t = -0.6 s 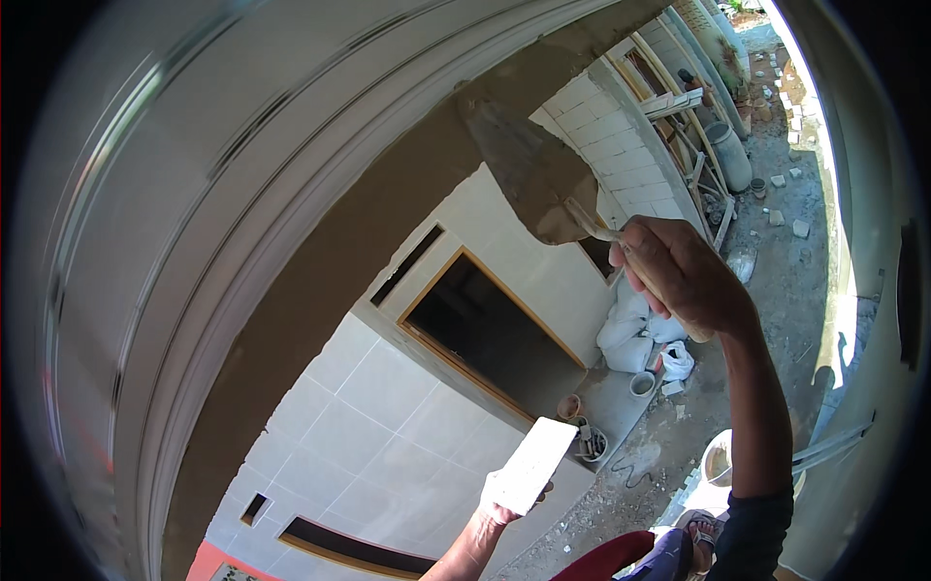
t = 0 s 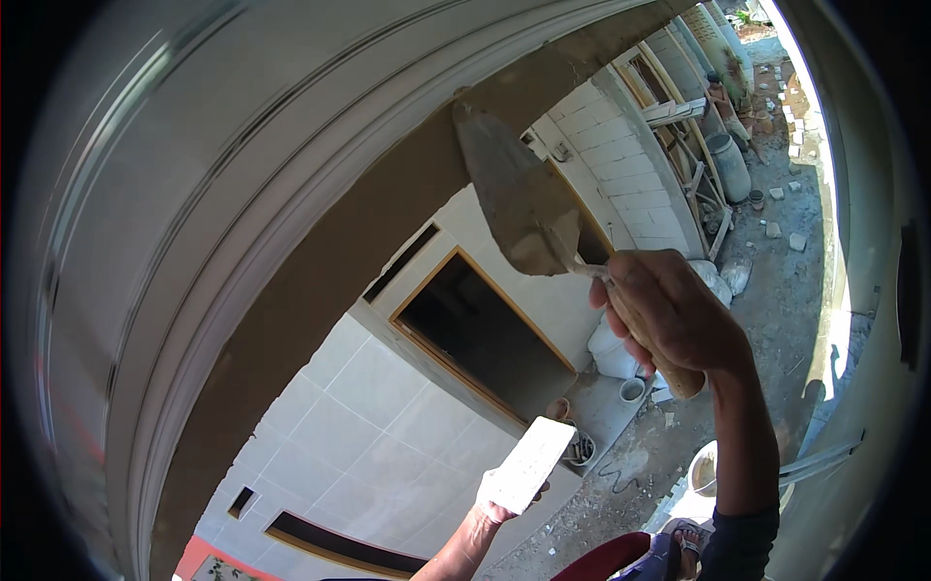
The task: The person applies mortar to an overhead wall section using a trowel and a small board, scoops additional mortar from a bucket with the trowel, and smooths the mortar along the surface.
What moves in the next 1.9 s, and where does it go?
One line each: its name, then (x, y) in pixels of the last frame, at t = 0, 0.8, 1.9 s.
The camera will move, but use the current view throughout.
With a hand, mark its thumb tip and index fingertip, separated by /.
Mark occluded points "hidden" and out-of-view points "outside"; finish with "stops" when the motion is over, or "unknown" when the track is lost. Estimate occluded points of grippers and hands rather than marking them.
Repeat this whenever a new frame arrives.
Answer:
metal trowel with wooden handle: (550, 240) (611, 159) (411, 389)
small white rectangular board: (531, 463) (527, 468) (506, 461)
left hand: (511, 459)/(540, 452) (510, 463)/(540, 461) (490, 473)/(504, 452)
right hand: (612, 269)/(612, 303) (660, 168)/(660, 211) (520, 440)/(509, 400)

